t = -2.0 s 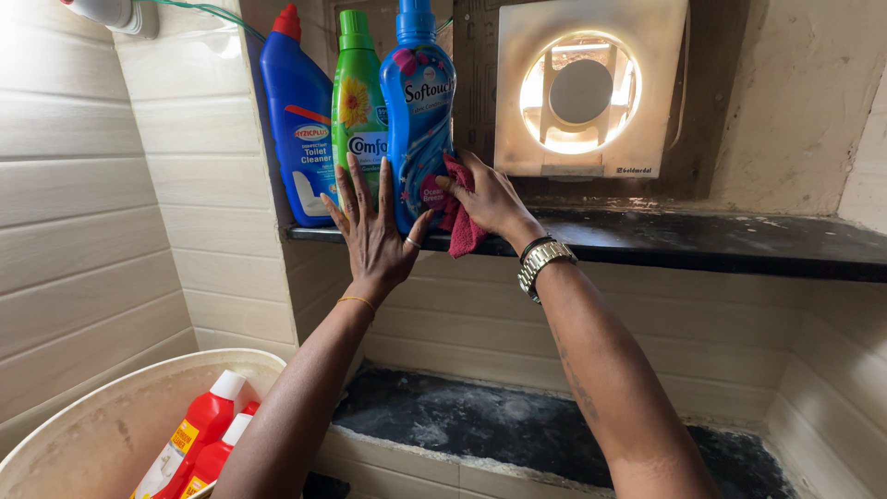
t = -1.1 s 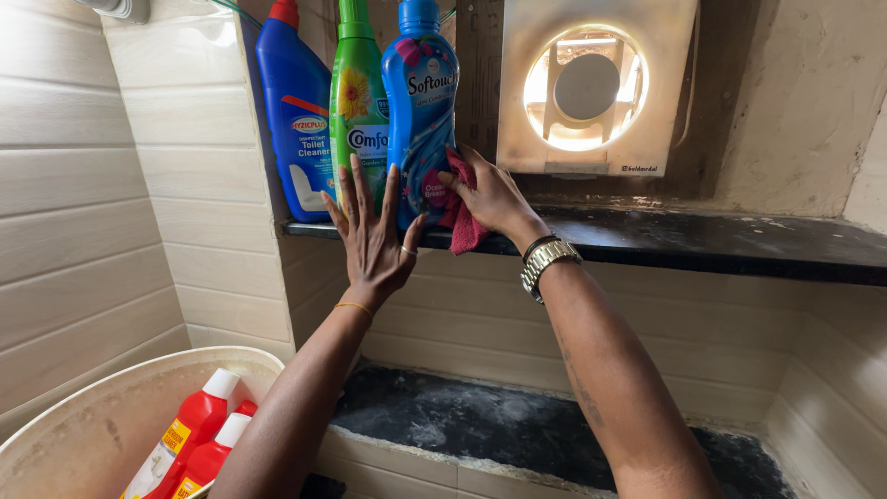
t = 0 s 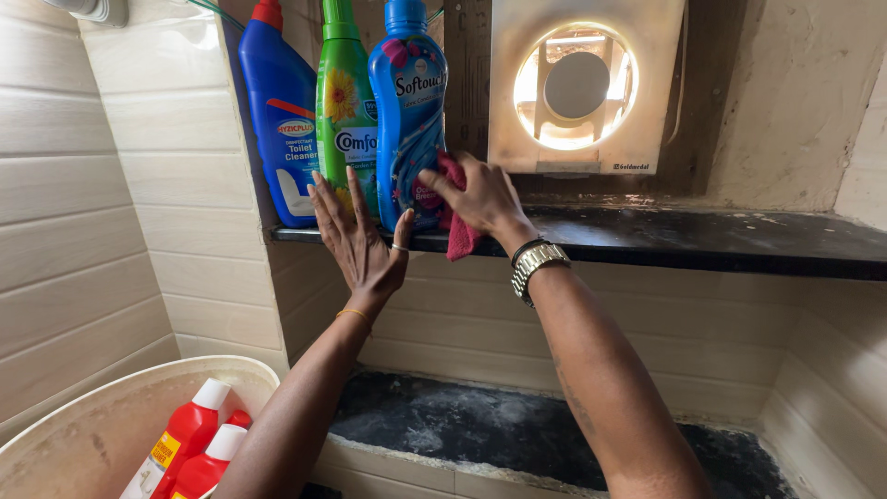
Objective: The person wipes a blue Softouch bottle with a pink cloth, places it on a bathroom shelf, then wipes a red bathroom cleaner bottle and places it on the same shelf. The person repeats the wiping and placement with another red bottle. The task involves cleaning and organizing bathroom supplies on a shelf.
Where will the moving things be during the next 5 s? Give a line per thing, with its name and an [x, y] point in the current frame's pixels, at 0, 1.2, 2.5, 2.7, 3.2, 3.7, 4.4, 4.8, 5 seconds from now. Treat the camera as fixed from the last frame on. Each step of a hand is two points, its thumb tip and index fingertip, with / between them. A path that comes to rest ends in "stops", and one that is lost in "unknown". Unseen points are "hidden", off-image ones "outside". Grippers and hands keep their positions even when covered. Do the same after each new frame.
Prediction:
blue Softouch bottle: [409, 118] [413, 120] [299, 214] [273, 235] stops
pink cloth: [456, 212] [459, 215] [257, 336] [213, 362] [200, 396] [207, 397] [232, 441] outside outside
red bathroom cleaner bottle: [173, 446] [173, 446] [173, 446] [173, 446] [173, 446] [173, 446] [173, 446] [38, 463] [56, 475]
left hand: [411, 212]/[346, 170] [418, 215]/[359, 169] [222, 409]/[269, 375] [159, 433]/[148, 415] [88, 470]/[74, 471] [190, 450]/[191, 450] [149, 480]/[188, 448] [200, 434]/[178, 411] [195, 461]/[186, 415]

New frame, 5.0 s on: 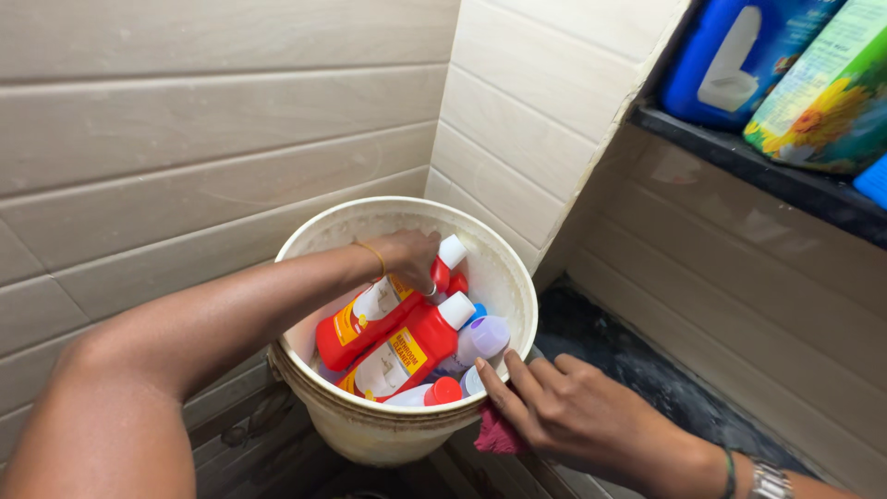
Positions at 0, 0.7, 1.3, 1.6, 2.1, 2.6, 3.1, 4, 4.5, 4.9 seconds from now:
pink cloth: [499, 430] [493, 425] [514, 436] [591, 441] outside outside outside outside outside outside
red bathroom cleaner bottle: [384, 301] [392, 137] [400, 371] outside outside outside outside outside outside outside
left hand: [431, 303]/[427, 249] [397, 143]/[379, 86] [363, 298]/[369, 157] outside/[502, 360] outside/[607, 474] outside outside outside outside outside
right hand: [533, 404]/[488, 353] [532, 399]/[482, 348] [560, 408]/[513, 357] [642, 430]/[636, 416] outside outside outside outside outside outside

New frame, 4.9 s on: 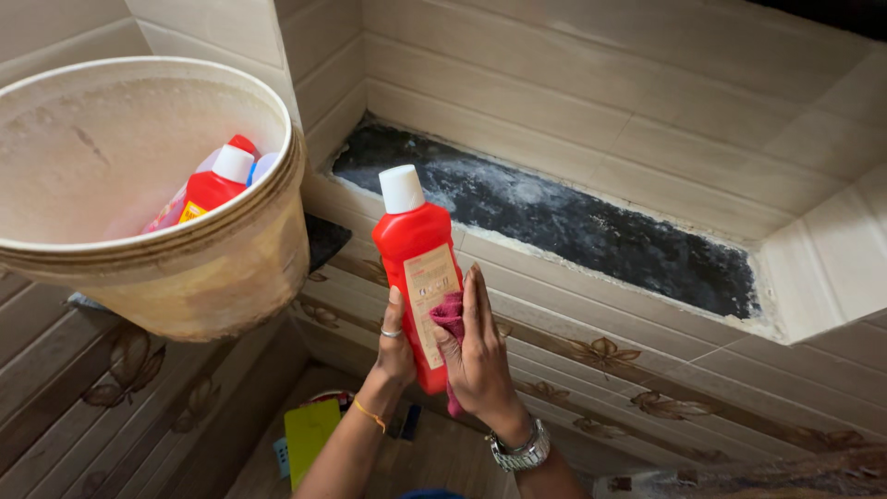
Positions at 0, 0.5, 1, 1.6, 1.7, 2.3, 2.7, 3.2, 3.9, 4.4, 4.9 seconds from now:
pink cloth: [450, 333] [467, 339] [462, 331] [426, 319] [426, 330] [498, 312] [506, 327] [491, 317] [490, 349] [511, 310] [456, 359]
red bathroom cleaner bottle: [421, 283] [433, 303] [432, 300] [444, 315] [446, 325] [452, 368] [456, 363] [453, 357] [462, 358] [463, 367] [452, 330]
left hand: [388, 293]/[436, 270] [394, 292]/[446, 281] [398, 293]/[448, 285] [411, 325]/[450, 302] [415, 328]/[452, 307] [416, 357]/[483, 381] [425, 358]/[486, 377] [467, 369]/[468, 334] [469, 393]/[450, 326] [449, 373]/[488, 367] [428, 330]/[462, 308]
right hand: [438, 326]/[473, 272] [450, 319]/[452, 285] [451, 313]/[469, 275] [432, 341]/[433, 287] [433, 340]/[433, 294] [479, 308]/[442, 258] [487, 303]/[456, 276] [464, 288]/[464, 267] [458, 318]/[466, 285] [533, 272]/[510, 242] [472, 321]/[497, 272]

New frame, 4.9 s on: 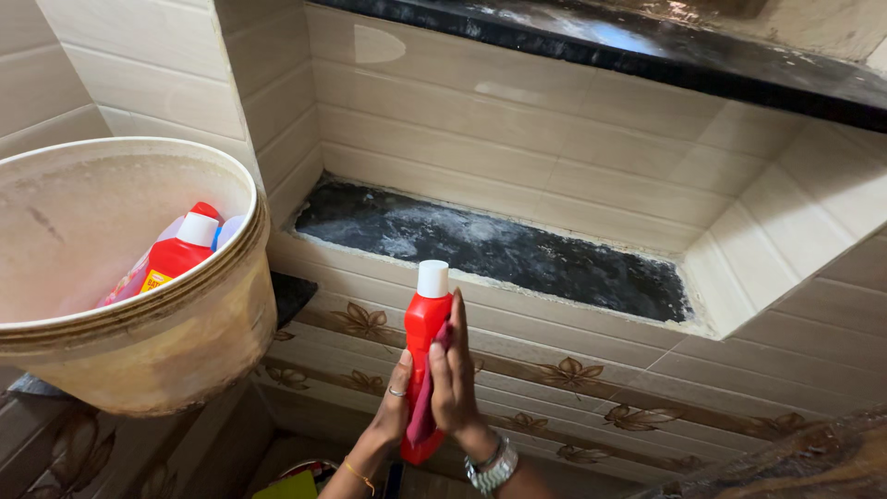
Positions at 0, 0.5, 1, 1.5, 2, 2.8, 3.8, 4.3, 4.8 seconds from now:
pink cloth: [431, 381] [475, 353] [441, 378] [479, 360] [486, 382] [505, 354] [437, 364] [439, 407] [457, 333]
red bathroom cleaner bottle: [425, 358] [453, 381] [436, 346] [435, 361] [440, 385] [450, 402] [422, 369] [418, 375] [434, 380]
left hand: [402, 360]/[433, 337] [454, 397]/[459, 345] [432, 353]/[425, 322] [429, 388]/[429, 337] [451, 416]/[429, 371] [450, 443]/[450, 417] [436, 395]/[425, 375] [420, 386]/[426, 378] [436, 392]/[429, 382]
right hand: [442, 343]/[460, 295] [464, 312]/[480, 258] [422, 332]/[434, 293] [464, 332]/[440, 293] [461, 348]/[450, 317] [468, 355]/[460, 336] [429, 331]/[440, 282] [448, 362]/[456, 321] [467, 303]/[478, 260]

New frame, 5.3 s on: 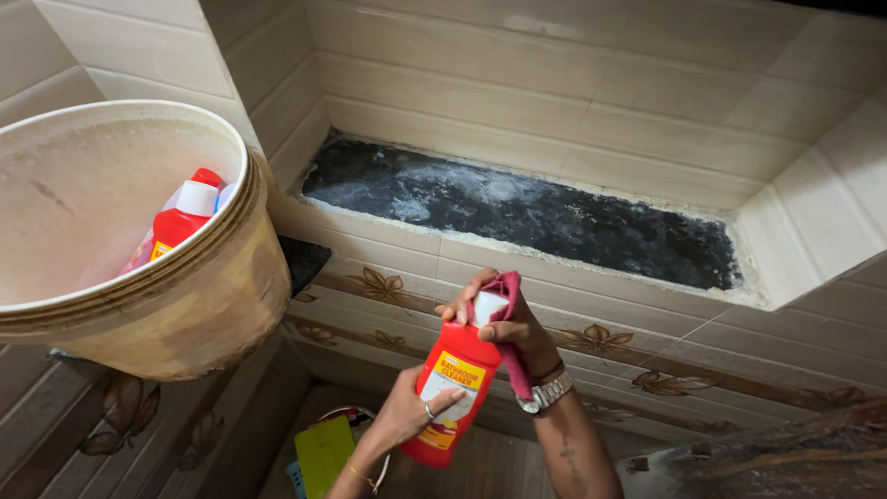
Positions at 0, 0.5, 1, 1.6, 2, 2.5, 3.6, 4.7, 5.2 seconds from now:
pink cloth: [510, 330] [482, 316] [448, 300] [454, 332] [444, 354] [446, 340] [492, 321] [470, 312] [420, 389]
red bathroom cleaner bottle: [453, 384] [446, 367] [434, 342] [439, 325] [429, 319] [437, 327] [446, 349] [442, 341] [402, 297]
left hand: [459, 391]/[457, 381] [460, 379]/[441, 360] [426, 338]/[436, 345] [405, 320]/[442, 330] [392, 315]/[439, 312] [403, 326]/[436, 332] [422, 328]/[448, 332] [432, 363]/[442, 339] [395, 319]/[403, 301]
right hand: [478, 330]/[466, 291] [467, 273]/[461, 280] [432, 301]/[435, 247] [469, 293]/[489, 246] [445, 323]/[470, 264] [456, 312]/[484, 265] [461, 283]/[445, 260] [455, 290]/[433, 248] [422, 366]/[449, 302]

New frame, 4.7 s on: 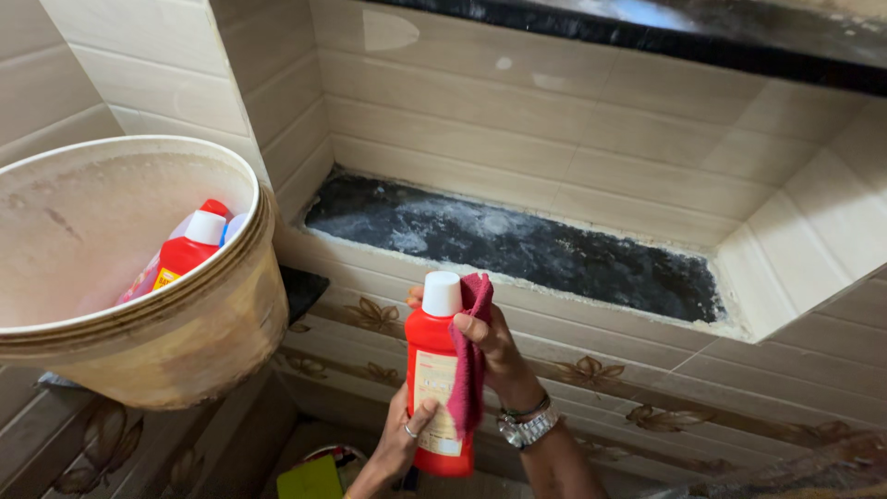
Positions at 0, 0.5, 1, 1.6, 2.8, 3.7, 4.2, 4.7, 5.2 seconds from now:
pink cloth: [470, 347] [420, 425] [474, 349] [436, 382] [478, 335] [443, 381] [480, 361] [497, 372] [472, 377]
red bathroom cleaner bottle: [441, 378] [402, 335] [425, 359] [423, 358] [454, 414] [411, 325] [463, 368] [472, 385] [460, 363]
left hand: [431, 401]/[440, 378] [396, 356]/[403, 339] [416, 371]/[423, 354] [412, 380]/[412, 352] [432, 407]/[467, 419] [405, 348]/[407, 329] [436, 373]/[451, 359] [444, 374]/[478, 382] [428, 363]/[457, 364]
right hand: [456, 325]/[435, 287] [422, 402]/[449, 339] [494, 332]/[508, 284] [425, 378]/[456, 321] [483, 321]/[455, 304] [436, 384]/[455, 333] [483, 350]/[470, 318] [498, 358]/[455, 301] [462, 381]/[436, 330]

